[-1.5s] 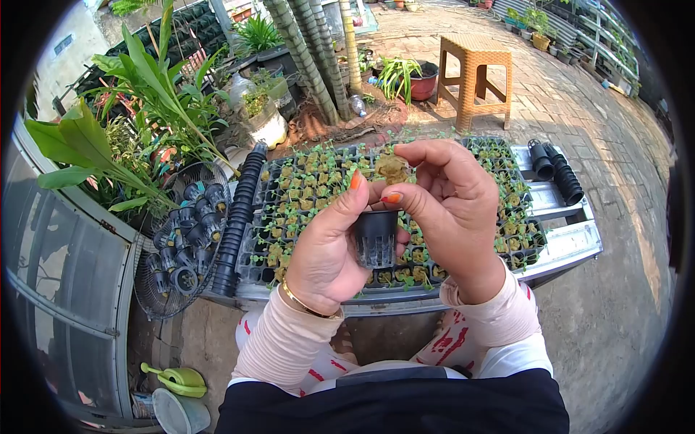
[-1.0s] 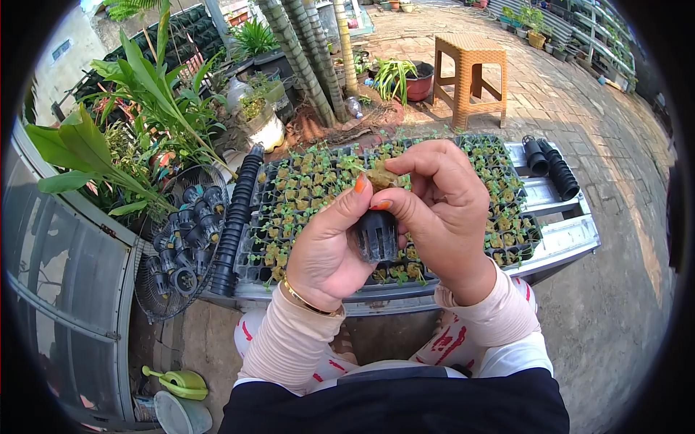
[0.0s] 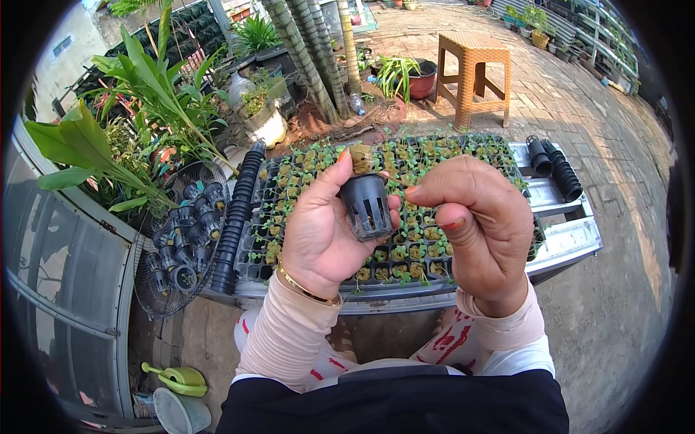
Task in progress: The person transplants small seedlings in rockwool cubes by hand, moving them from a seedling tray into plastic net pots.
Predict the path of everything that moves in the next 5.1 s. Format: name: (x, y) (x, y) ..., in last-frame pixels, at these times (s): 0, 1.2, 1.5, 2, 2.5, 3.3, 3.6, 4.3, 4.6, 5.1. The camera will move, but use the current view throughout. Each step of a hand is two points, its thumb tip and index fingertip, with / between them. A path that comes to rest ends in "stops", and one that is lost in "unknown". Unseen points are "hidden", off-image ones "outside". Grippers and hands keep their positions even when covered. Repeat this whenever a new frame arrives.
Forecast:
black plastic net pot: (367, 206) (366, 205) (363, 204) (360, 207) (378, 216) (374, 216) (372, 212) (367, 223) (362, 204) (315, 179)
seedling in rockwool cube: (362, 159) (363, 158) (361, 157) (353, 160) (380, 168) (381, 169) (378, 166) (400, 182) (407, 174) (410, 181)
thin wooden stick: (395, 188) (380, 171) (384, 171) (411, 170) (434, 176) (463, 184) (470, 179) (473, 177) (480, 169) (486, 186)
left hand: (337, 153)/(371, 163) (340, 151)/(365, 161) (337, 151)/(361, 159) (327, 155)/(365, 163) (354, 163)/(380, 162) (353, 160)/(378, 164) (353, 161)/(375, 166) (381, 183)/(384, 179) (388, 189)/(388, 175) (282, 170)/(315, 153)
right hand: (429, 218)/(419, 192) (396, 210)/(397, 189) (403, 206)/(406, 186) (440, 175)/(427, 173) (398, 191)/(408, 175) (403, 193)/(407, 181) (408, 194)/(410, 184) (397, 213)/(408, 157) (407, 198)/(409, 153) (407, 199)/(408, 162)

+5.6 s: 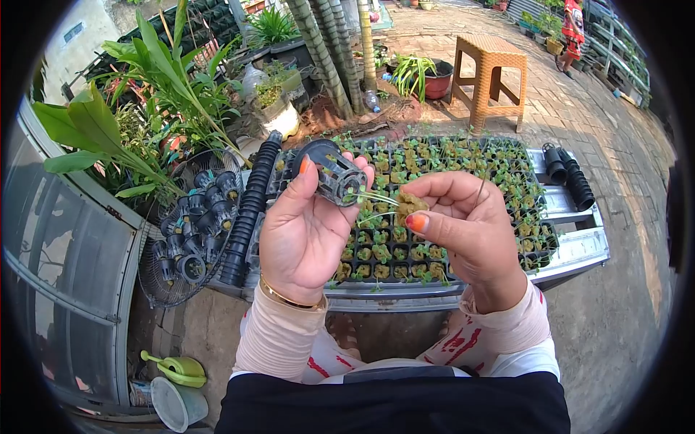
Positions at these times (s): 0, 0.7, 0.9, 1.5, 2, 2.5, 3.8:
black plastic net pot: (331, 174) (344, 177) (343, 177) (343, 175) (344, 174) (364, 181) (306, 210)
seedling in rockwool cube: (412, 206) (422, 201) (423, 198) (413, 205) (411, 205) (411, 194) (329, 213)
thin wooden stick: (480, 192) (488, 195) (490, 198) hidden hidden hidden (389, 239)
left hand: (298, 163)/(330, 150) (318, 167)/(343, 153) (319, 167)/(338, 156) (318, 166)/(332, 156) (313, 168)/(337, 155) (335, 173)/(357, 158) (273, 207)/(301, 180)
right hand: (412, 217)/(407, 185) (417, 215)/(411, 179) (418, 211)/(414, 177) (409, 220)/(411, 184) (408, 224)/(406, 188) (407, 216)/(408, 180) (338, 225)/(331, 197)

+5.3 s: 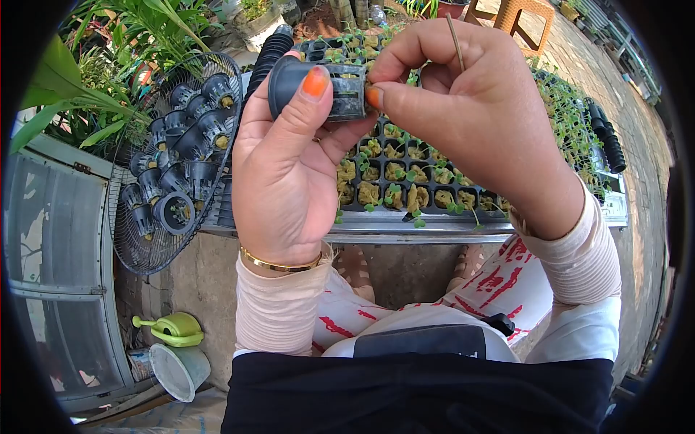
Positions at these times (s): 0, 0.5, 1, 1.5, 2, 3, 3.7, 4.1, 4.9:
black plastic net pot: (324, 91) (342, 88) (347, 89) (352, 93) (351, 93) (367, 95) (347, 91) (344, 84) (448, 62)
seedling in rockwool cube: (371, 92) (393, 93) (399, 93) (403, 100) (399, 104) (410, 105) (396, 89) (361, 84) (428, 93)
thin wooden stick: (455, 43) (470, 56) (495, 59) (491, 83) (491, 128) (498, 107) (547, 109) (538, 98) (551, 37)
left hand: (297, 85)/(312, 59) (321, 79)/(333, 56) (306, 86)/(337, 58) (317, 86)/(341, 63) (300, 86)/(334, 62) (328, 92)/(358, 69) (293, 88)/(332, 57) (395, 112)/(293, 10) (415, 126)/(369, 52)
right hand: (384, 98)/(384, 82) (412, 97)/(400, 76) (415, 101)/(397, 31) (430, 106)/(414, 36) (430, 101)/(412, 76) (435, 116)/(422, 90) (457, 120)/(443, 66) (460, 131)/(450, 60) (476, 57)/(451, 24)

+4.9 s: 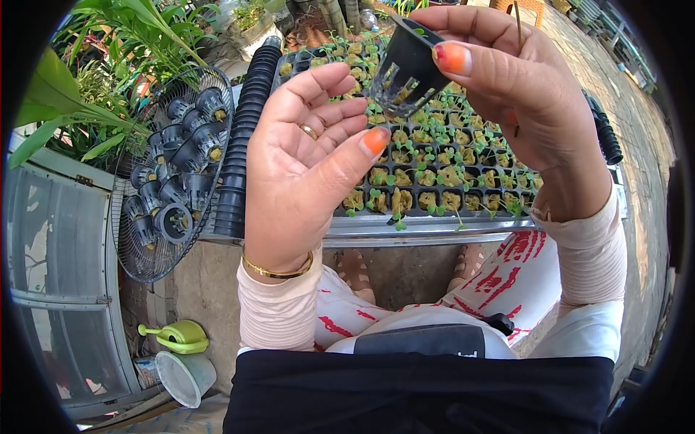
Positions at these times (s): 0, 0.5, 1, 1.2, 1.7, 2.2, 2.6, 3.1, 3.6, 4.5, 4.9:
black plastic net pot: (410, 67) (388, 77) (379, 71) (375, 72) (373, 102) (323, 105) (182, 102) (107, 230) (140, 232) (144, 247) (144, 247)
seedling in rockwool cube: (393, 100) (369, 107) (365, 99) (363, 100) (352, 95) (317, 98) (185, 104) hidden hidden (157, 250) (157, 250)
thin wooden stick: (517, 27) (507, 30) (502, 29) (499, 32) (494, 103) (536, 38) hidden hidden hidden hidden (317, 111)
left hand: (381, 133)/(339, 64) (372, 132)/(350, 98) (366, 122)/(348, 91) (359, 122)/(344, 94) (362, 132)/(326, 71) (348, 119)/(303, 73) (252, 114)/(203, 82) (116, 226)/(113, 213) (164, 239)/(142, 226) (279, 211)/(267, 187) (290, 203)/(279, 180)
right hand: (431, 59)/(417, 27) (451, 49)/(403, 22) (426, 48)/(397, 23) (433, 44)/(389, 27) (388, 161)/(373, 41) (468, 42)/(431, 27) (194, 72)/(216, 48) (102, 226)/(120, 208) (131, 231)/(140, 206) (284, 82)/(311, 109) (302, 129)/(302, 131)

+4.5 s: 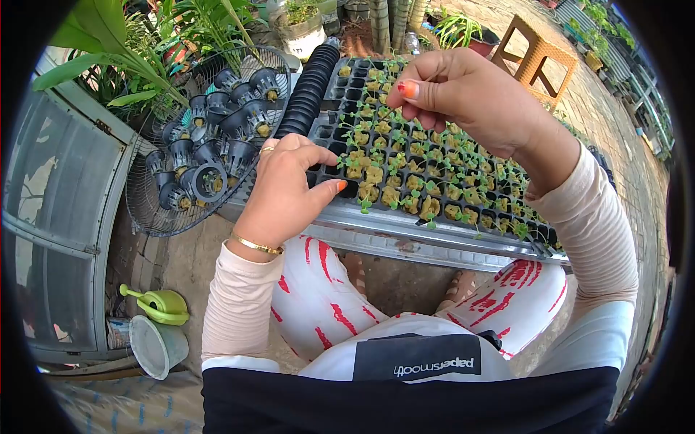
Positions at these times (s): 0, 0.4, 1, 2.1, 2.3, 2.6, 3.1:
thin wooden stick: hidden (398, 111) (389, 138) (405, 116) (434, 73) hidden hidden
seedling in rockwool cube: (354, 171) (354, 171) (354, 171) (352, 147) (341, 126) (405, 109) (582, 127)
left hand: (333, 187)/(327, 163) (342, 183)/(338, 161) (344, 181)/(340, 162) (342, 156)/(338, 145) (328, 128)/(329, 118) (395, 99)/(394, 96) (591, 129)/(580, 124)
right hand: (394, 82)/(400, 108) (384, 122)/(381, 123) (378, 152)/(377, 147) (377, 133)/(374, 131) (401, 89)/(398, 99) (484, 62)/(467, 80) (582, 144)/(581, 122)

